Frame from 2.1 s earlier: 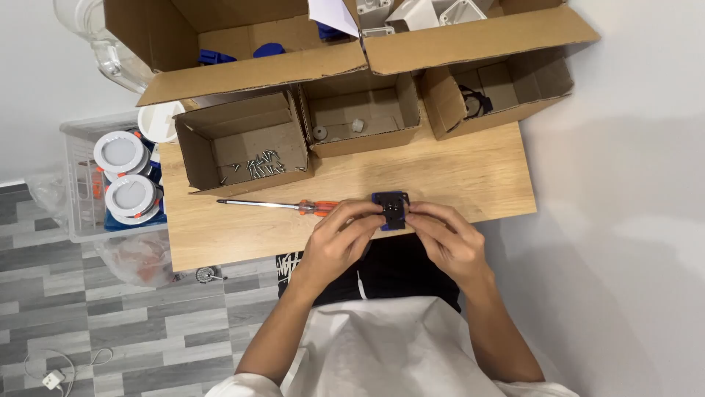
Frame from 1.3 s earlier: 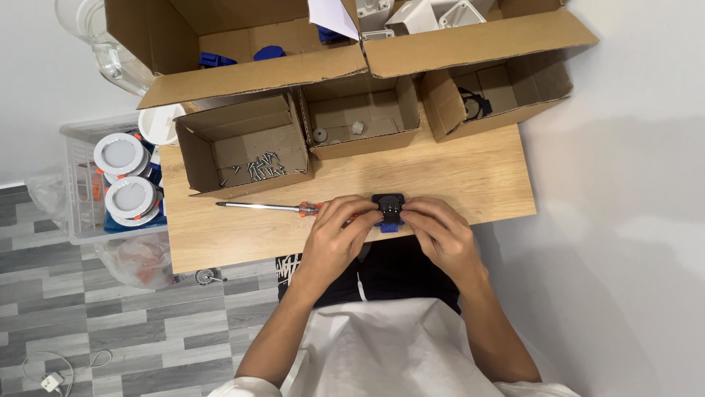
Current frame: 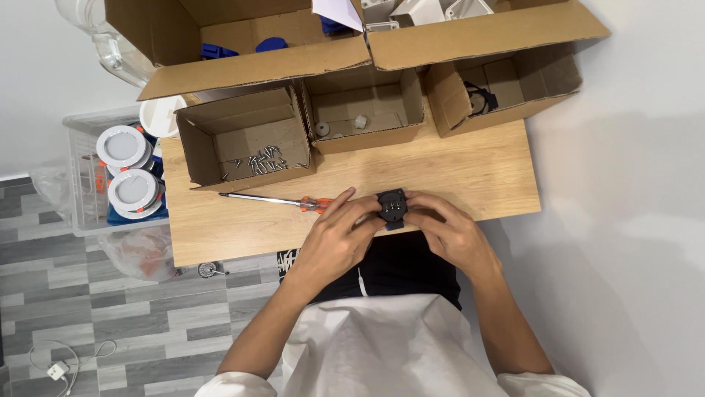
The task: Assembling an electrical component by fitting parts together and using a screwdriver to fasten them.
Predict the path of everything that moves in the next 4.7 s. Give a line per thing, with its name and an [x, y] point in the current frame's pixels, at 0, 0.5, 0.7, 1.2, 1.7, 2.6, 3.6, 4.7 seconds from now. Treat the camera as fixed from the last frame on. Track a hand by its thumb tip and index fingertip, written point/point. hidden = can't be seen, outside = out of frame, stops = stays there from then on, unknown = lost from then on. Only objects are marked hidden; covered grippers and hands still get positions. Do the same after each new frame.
blue socket with flip lid: [392, 210] [392, 208] [393, 208] [392, 210] [384, 226] [291, 208] [299, 223] [396, 195]
black rubber gasket: [392, 205] [392, 206] [393, 208] [392, 211] [384, 229] [291, 210] [300, 220] hidden
white socket housing: [377, 6] [377, 6] [377, 6] [377, 6] [377, 6] outside [396, 184] [405, 206]
left hand: [381, 223]/[381, 224] [393, 231]/[382, 192] [393, 229]/[383, 191] [392, 226]/[382, 193] [393, 255]/[391, 205] [310, 224]/[283, 195] [286, 250]/[283, 209] [396, 215]/[400, 177]
right hand: [413, 216]/[402, 218] [419, 204]/[408, 194] [415, 196]/[402, 187] [407, 196]/[401, 189] [407, 218]/[410, 200] [400, 7]/[381, 1] [404, 203]/[403, 193] [402, 218]/[409, 171]

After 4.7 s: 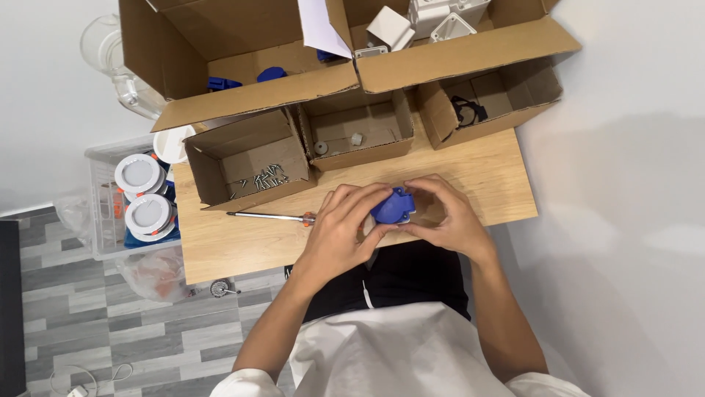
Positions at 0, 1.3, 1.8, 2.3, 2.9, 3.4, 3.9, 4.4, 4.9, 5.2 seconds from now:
blue socket with flip lid: [392, 206] [392, 208] [388, 204] [391, 208] [395, 205] [402, 189] [402, 190] [408, 200] [404, 224] [399, 236]
white socket housing: [401, 216] [395, 217] [389, 210] [391, 214] [393, 211] [400, 197] [400, 197] [405, 207] [394, 230] [390, 240]
small white threaded plug: [356, 139] [356, 139] [356, 139] [356, 139] hidden hidden [357, 144] [338, 245] [364, 249] [364, 247]
left hand: [393, 225]/[393, 189] [397, 230]/[397, 196] [385, 228]/[394, 194] [383, 234]/[395, 196] [351, 140]/[372, 129] [357, 137]/[357, 134] [357, 157]/[362, 136] [348, 256]/[336, 238] [372, 255]/[362, 239] [372, 253]/[364, 240]
right hand: [400, 228]/[404, 182] [401, 225]/[398, 198] [399, 221]/[396, 195] [400, 226]/[397, 196] [394, 226]/[403, 183] [389, 217]/[413, 166] [411, 217]/[399, 172] [416, 228]/[401, 184] [403, 248]/[414, 207] [398, 263]/[408, 219]

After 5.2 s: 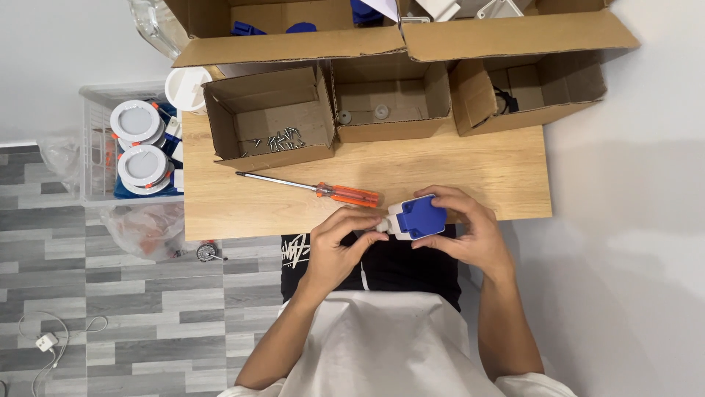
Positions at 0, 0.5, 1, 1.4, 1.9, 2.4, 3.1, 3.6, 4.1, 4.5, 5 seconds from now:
blue socket with flip lid: [422, 217] [417, 227] [423, 229] [426, 227] [419, 228] [424, 184] [410, 180] stops
white socket housing: [411, 221] [409, 227] [413, 229] [414, 226] [408, 227] [421, 183] [412, 184] stops
small white threaded plug: [382, 225] [384, 231] [388, 236] [390, 232] [384, 234] [397, 185] [387, 185] stops
orange-handled screwdriver: [317, 189] [317, 189] [317, 189] [317, 189] [317, 189] [319, 191] [361, 232] [435, 187] [374, 204] [362, 198] [359, 187]
small cardboard box of screws: [270, 117] [270, 117] [270, 117] [270, 117] [270, 117] [270, 117] [270, 117] [277, 146] [290, 194] stops
left hand: [388, 232]/[382, 217] [390, 240]/[385, 227] [385, 239]/[387, 237] [388, 239]/[382, 222] [382, 236]/[386, 232] [329, 208]/[342, 189] [365, 248]/[358, 216] [261, 191]/[254, 190] [256, 234]/[268, 238] [258, 234]/[267, 238] [266, 231]/[270, 236]
right hand: [412, 245]/[431, 202] [408, 253]/[428, 213] [410, 254]/[432, 212] [411, 252]/[437, 210] [406, 255]/[430, 213] [413, 201]/[440, 172] [402, 250]/[398, 236] [498, 225]/[521, 208] [421, 224]/[426, 204] [398, 220]/[404, 200] [386, 209]/[397, 182]

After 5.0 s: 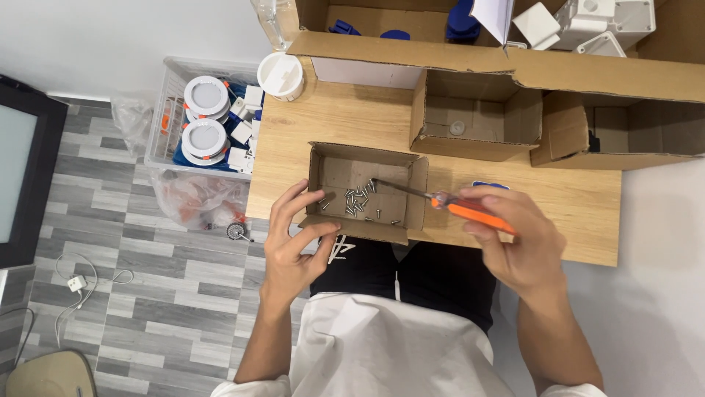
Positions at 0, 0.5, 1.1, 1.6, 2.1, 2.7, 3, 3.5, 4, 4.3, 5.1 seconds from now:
blue socket with flip lid: [489, 185] [489, 185] [489, 185] [489, 185] [489, 185] [489, 185] [500, 207] [489, 225] [479, 221] stops
white socket housing: [479, 205] [479, 205] [479, 205] [479, 205] [479, 205] [479, 205] [483, 211] [463, 233] stops
orange-handled screwdriver: [435, 198] [519, 202] [542, 257] [554, 265] [545, 268] [603, 301] [662, 274] [702, 223] [637, 211] [612, 203] [619, 202]
small cardboard box of screws: [366, 192] [366, 148] stops
small silver screw: [372, 183] [392, 157] [408, 218] [391, 230] [395, 236] [457, 267] [503, 242] [555, 216] [541, 215] stops
left hand: [334, 223]/[338, 229] [333, 180]/[331, 167] [405, 222]/[410, 210] [393, 234]/[385, 232] [393, 238]/[389, 239] [459, 278]/[453, 267] [504, 232]/[490, 192] [478, 244]/[504, 218] [487, 250]/[493, 198] stops
right hand: [461, 225]/[479, 201] [596, 241]/[629, 223] [633, 303]/[671, 280] [663, 305]/[676, 282] [641, 314]/[668, 293] [696, 340]/outside outside outside [662, 205]/outside [628, 196]/[677, 134] [627, 203]/[652, 119]

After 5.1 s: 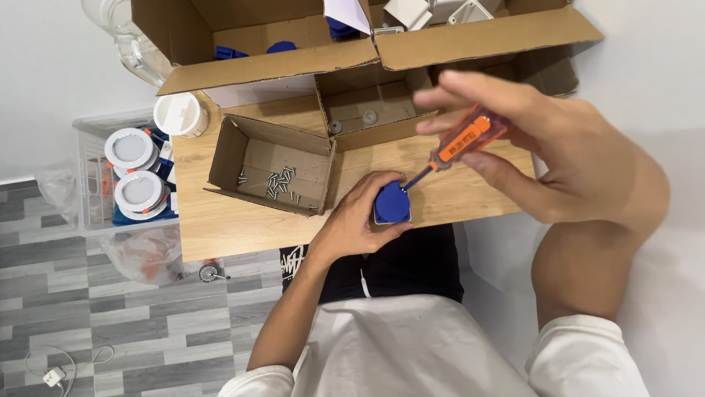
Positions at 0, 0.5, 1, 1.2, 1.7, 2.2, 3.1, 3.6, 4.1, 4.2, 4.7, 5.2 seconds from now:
orange-handled screwdriver: [434, 163] [444, 158] [441, 174] [436, 172] [437, 169] [435, 174] [444, 165] [438, 179] [438, 174] [434, 173] stops
right hand: [471, 157]/[450, 79] [401, 167]/[452, 101] [491, 172]/[447, 110] [444, 166]/[446, 120] [393, 185]/[448, 128] [434, 163]/[433, 127] [416, 163]/[438, 119] [489, 174]/[435, 137] [414, 162]/[440, 140] [407, 178]/[442, 145] [459, 183]/[451, 146] [449, 181]/[476, 118]

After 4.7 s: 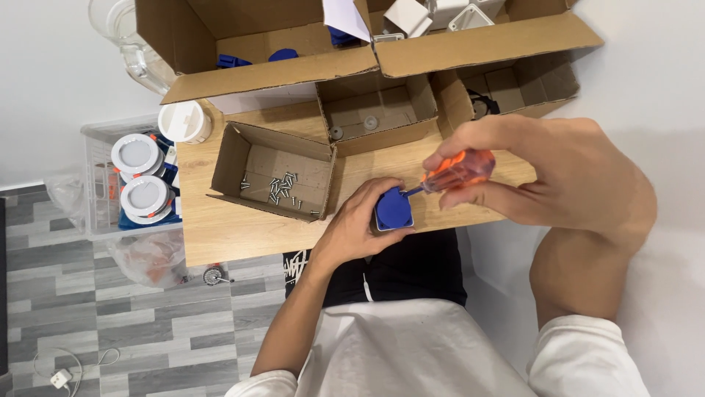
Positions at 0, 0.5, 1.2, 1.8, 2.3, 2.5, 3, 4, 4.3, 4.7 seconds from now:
white socket housing: [392, 219] [389, 222] [386, 213] [378, 210] [382, 212] [384, 212] [378, 210] stops
orange-handled screwdriver: [428, 184] [432, 184] [345, 166] [333, 162] [331, 167] [340, 166] [386, 175] [430, 167] [433, 185] [437, 197]
small cardboard box of screws: [273, 171] [273, 171] [273, 171] [273, 171] [273, 171] [273, 171] [273, 171] [238, 154] stops
small silver screw: hidden hidden hidden hidden hidden [282, 176] [293, 182] [298, 173] [302, 197] [307, 211]
left hand: [412, 234]/[402, 184] [412, 236]/[399, 185] [408, 224]/[395, 174] [403, 217]/[391, 176] [406, 218]/[396, 176] [406, 219]/[396, 175] [410, 235]/[387, 189] [293, 187]/[255, 174] [317, 202]/[294, 189] [315, 207]/[313, 200]
right hand: [458, 188]/[449, 152] [448, 186]/[474, 124] [377, 179]/[373, 174] [361, 169]/[359, 157] [359, 173]/[363, 154] [361, 177]/[364, 160] [431, 186]/[469, 159] [493, 177]/[537, 150] [502, 195]/[543, 163] [502, 210]/[544, 175]

